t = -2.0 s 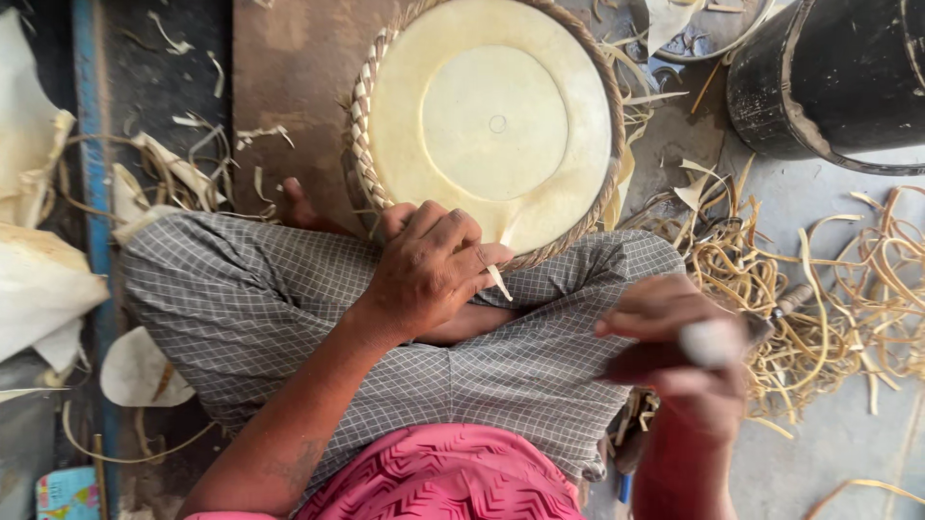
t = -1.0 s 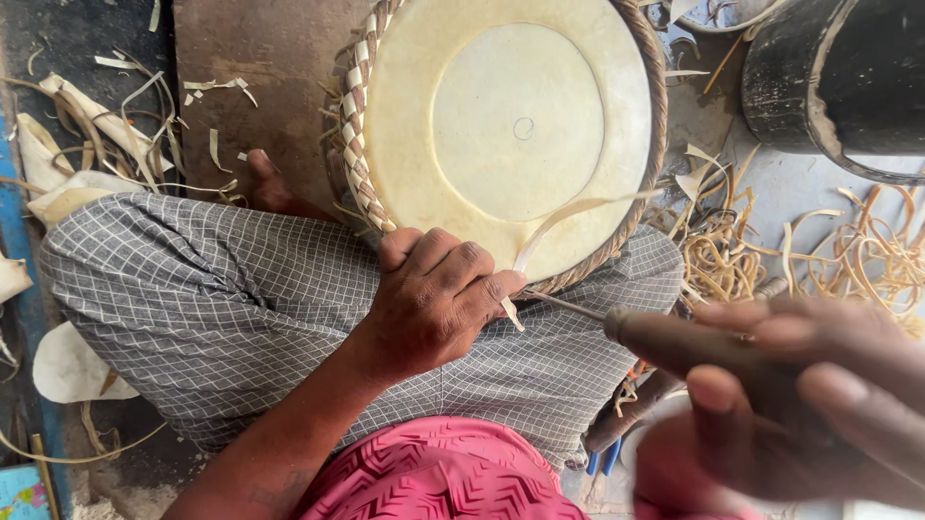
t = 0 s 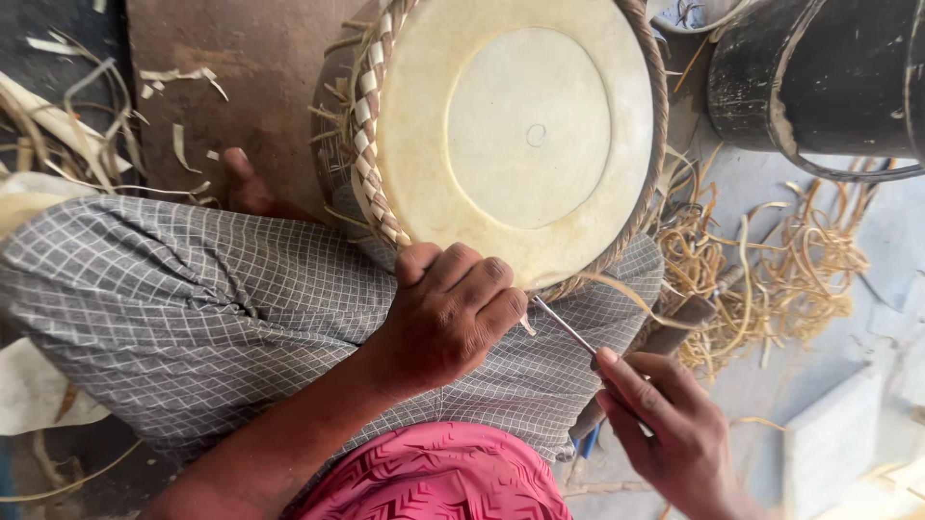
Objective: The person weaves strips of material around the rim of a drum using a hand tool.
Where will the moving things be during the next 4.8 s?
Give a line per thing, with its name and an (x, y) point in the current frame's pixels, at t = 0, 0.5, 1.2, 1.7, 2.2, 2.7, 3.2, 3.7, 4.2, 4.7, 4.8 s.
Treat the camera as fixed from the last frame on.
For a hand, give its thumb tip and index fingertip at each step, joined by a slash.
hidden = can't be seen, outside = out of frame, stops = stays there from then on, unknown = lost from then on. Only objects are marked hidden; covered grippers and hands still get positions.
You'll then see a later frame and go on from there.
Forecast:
metal drum with hide head and braided rim: (506, 142) (555, 170) (570, 195) (552, 198) (564, 197) (559, 191) (554, 192) (526, 167) (538, 167) (543, 144) (544, 140)
flat-tipped tool with dark wooden handle: (607, 373) (516, 370) (526, 412) (526, 412) (524, 400) (524, 389) (506, 392) (482, 396) (482, 396) (457, 327) (484, 332)
short pale hide weaving strip: (614, 283) (614, 283) (574, 368) (571, 360) (550, 293) (559, 302) (532, 374) (520, 338) (519, 325) (546, 123) (582, 51)
left hand: (514, 306)/(514, 301) (538, 315)/(546, 285) (553, 325)/(566, 319) (568, 353)/(552, 354) (529, 287)/(501, 292) (555, 304)/(533, 306) (476, 336)/(505, 316) (480, 303)/(500, 287) (471, 301)/(495, 290) (552, 193)/(536, 149) (579, 140)/(563, 88)
right hand: (605, 401)/(609, 355) (533, 394)/(524, 331) (574, 397)/(551, 389) (570, 362)/(559, 369) (519, 393)/(506, 345) (516, 390)/(503, 345) (482, 375)/(467, 353) (542, 371)/(518, 380) (573, 375)/(540, 374) (470, 336)/(470, 307) (487, 343)/(491, 304)

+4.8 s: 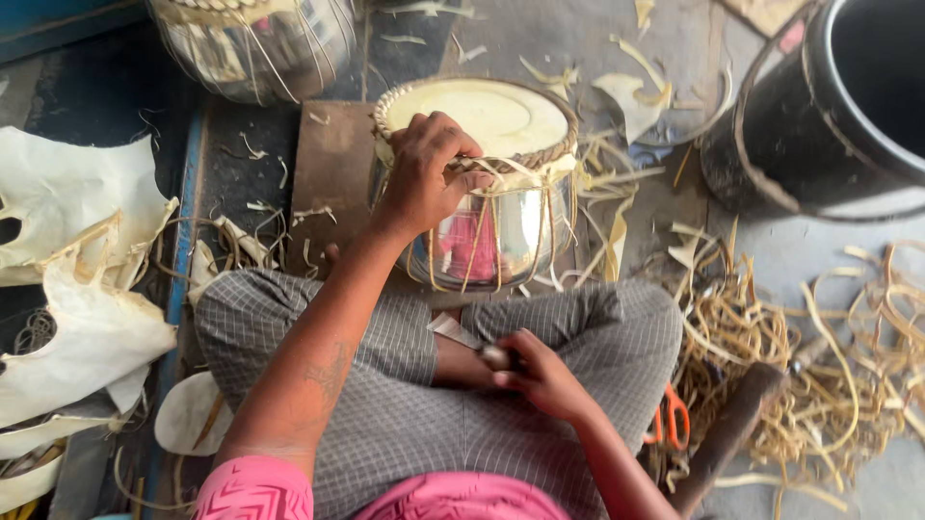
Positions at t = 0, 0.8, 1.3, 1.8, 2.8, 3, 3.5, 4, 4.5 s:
metal drum with hide head and braided rim: (477, 181) (467, 149) (471, 151) (480, 183) (458, 203) (458, 203) (455, 199) (452, 203) (462, 197)
flat-tipped tool with dark wooden handle: (494, 355) (540, 210) (539, 203) (518, 244) (495, 274) (495, 273) (496, 269) (531, 366) (518, 215)
short pale hide weaving strip: (506, 165) (506, 165) (511, 137) (509, 177) (468, 202) (468, 202) (464, 189) (450, 177) hidden
left hand: (493, 174)/(476, 151) (482, 111)/(478, 117) (479, 113)/(470, 123) (490, 162)/(487, 156) (453, 199)/(445, 191) (451, 201)/(444, 193) (478, 187)/(464, 184) (466, 189)/(456, 163) (477, 208)/(475, 193)
right hand: (498, 365)/(499, 335) (541, 239)/(547, 195) (530, 232)/(547, 192) (512, 272)/(533, 219) (489, 309)/(505, 255) (489, 309)/(505, 255) (487, 302)/(503, 248) (527, 369)/(532, 335) (500, 215)/(517, 212)

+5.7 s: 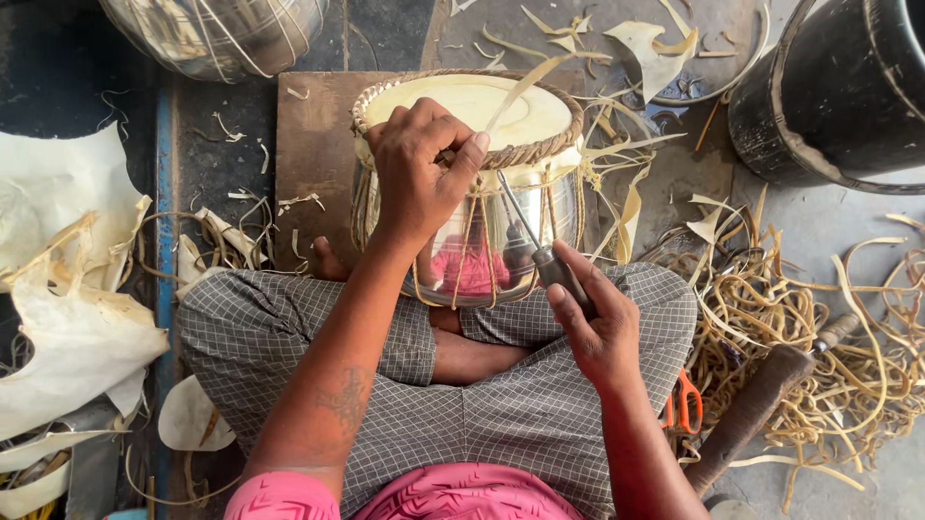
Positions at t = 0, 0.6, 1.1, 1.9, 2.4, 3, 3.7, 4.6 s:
metal drum with hide head and braided rim: (470, 181) (470, 183) (476, 185) (438, 185) (431, 192) (431, 192) (431, 192) (430, 150)
flat-tipped tool with dark wooden handle: (552, 267) (553, 262) (522, 259) (469, 340) (469, 340) (469, 340) (469, 340) (499, 252)
short pale hide weaving strip: (517, 94) (519, 108) (513, 148) (505, 326) (483, 285) (427, 267) (452, 273) (437, 152)
left hand: (486, 138)/(469, 149) (489, 144)/(473, 159) (507, 192)/(496, 200) (463, 301)/(458, 293) (457, 291)/(443, 285) (448, 289)/(437, 284) (463, 293)/(449, 292) (457, 161)/(440, 139)
right hand: (551, 291)/(565, 246) (548, 284)/(559, 243) (515, 293)/(542, 254) (519, 289)/(490, 313) (509, 326)/(499, 314) (489, 289)/(483, 256) (483, 285)/(486, 279) (494, 296)/(502, 264)

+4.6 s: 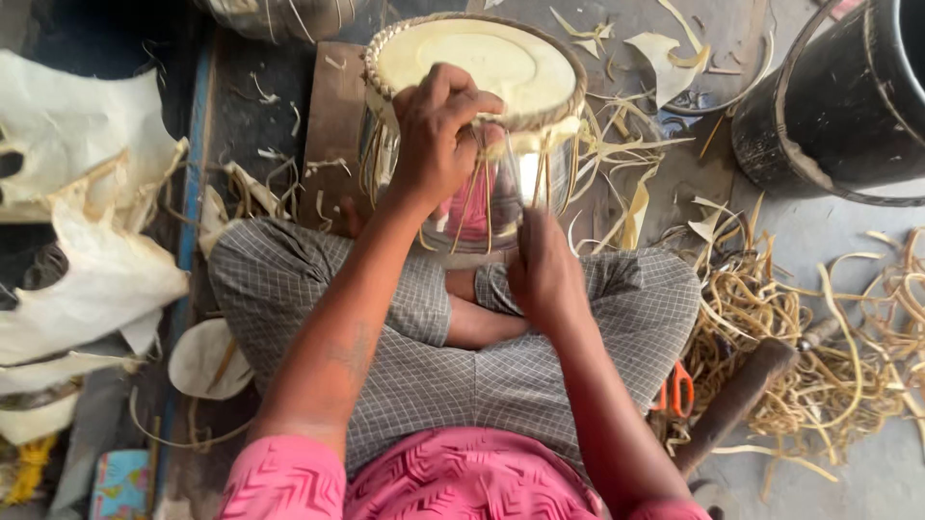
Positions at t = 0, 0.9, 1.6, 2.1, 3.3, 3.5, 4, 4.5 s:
metal drum with hide head and braided rim: (474, 130) (474, 164) (511, 164) (498, 169) (490, 170) (499, 163) (495, 181) (504, 189)
flat-tipped tool with dark wooden handle: (526, 228) hidden hidden hidden hidden hidden hidden (698, 479)
pointed awl with brown wooden handle: hidden hidden hidden (759, 303) (505, 202) (489, 208) (517, 202) (517, 202)
short pale hide weaving strip: (486, 127) (517, 279) hidden hidden hidden hidden hidden hidden
left hand: (502, 137)/(489, 116) (509, 267)/(516, 251) (508, 261)/(511, 243) (491, 240)/(490, 231) (468, 227)/(473, 213) (498, 236)/(479, 219) (472, 236)/(473, 228) (474, 241)/(471, 233)
right hand: (514, 272)/(527, 240) (518, 288)/(535, 295) (627, 300)/(619, 294) (701, 255)/(713, 229) (526, 120)/(511, 137) (498, 135)/(493, 175) (646, 188)/(646, 185) (565, 274)/(561, 261)

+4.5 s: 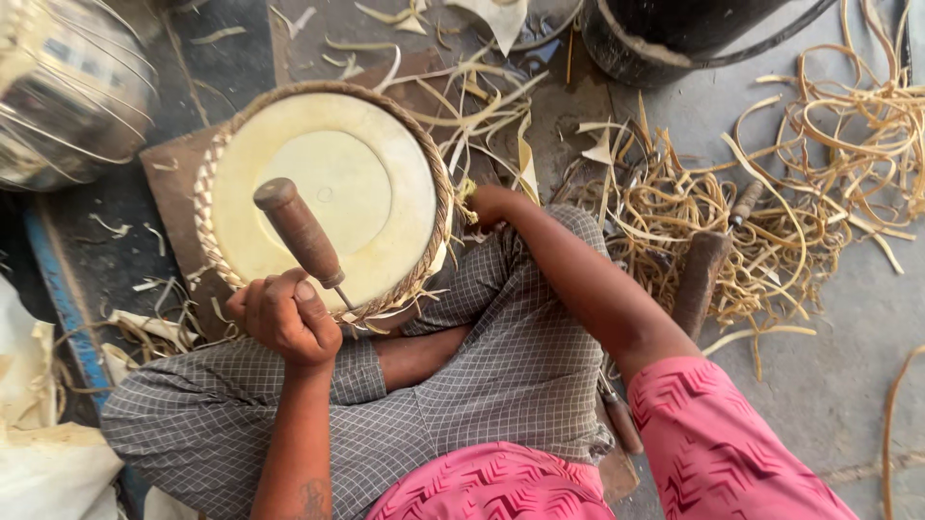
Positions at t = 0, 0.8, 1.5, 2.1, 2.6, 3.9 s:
pale hide strip: hidden (465, 399) (467, 262) hidden hidden hidden
long pale hide strip: hidden hidden hidden hidden (511, 93) (465, 446)
left hand: (303, 283)/(304, 273) (426, 335)/(414, 320) (391, 341)/(395, 326) (361, 387)/(361, 377) (441, 372)/(440, 361) (467, 413)/(450, 360)
right hand: (482, 231)/(474, 219) (423, 308)/(424, 276) (535, 273)/(531, 279) (462, 129)/(454, 123) (546, 136)/(546, 136) (488, 375)/(499, 255)

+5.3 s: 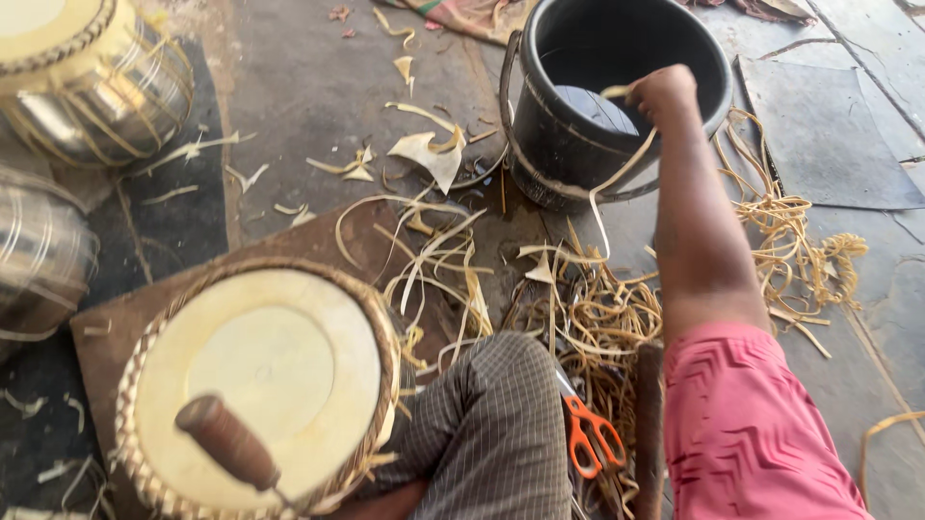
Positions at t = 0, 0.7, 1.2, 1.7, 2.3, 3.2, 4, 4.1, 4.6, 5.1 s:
pointed awl with brown wooden handle: (231, 445) (231, 445) (231, 445) (231, 445) (231, 445) (231, 445) (231, 445) (231, 445) (192, 427) (200, 422)
long pale hide strip: (614, 176) (579, 101) outside outside outside outside outside outside outside outside
right hand: (628, 97)/(629, 92) (623, 171)/(616, 161) outside (363, 471)/(377, 467) outside (316, 466)/(289, 466) (216, 456)/(233, 425) (164, 442)/(179, 390) (116, 432)/(120, 380) (126, 424)/(133, 374)

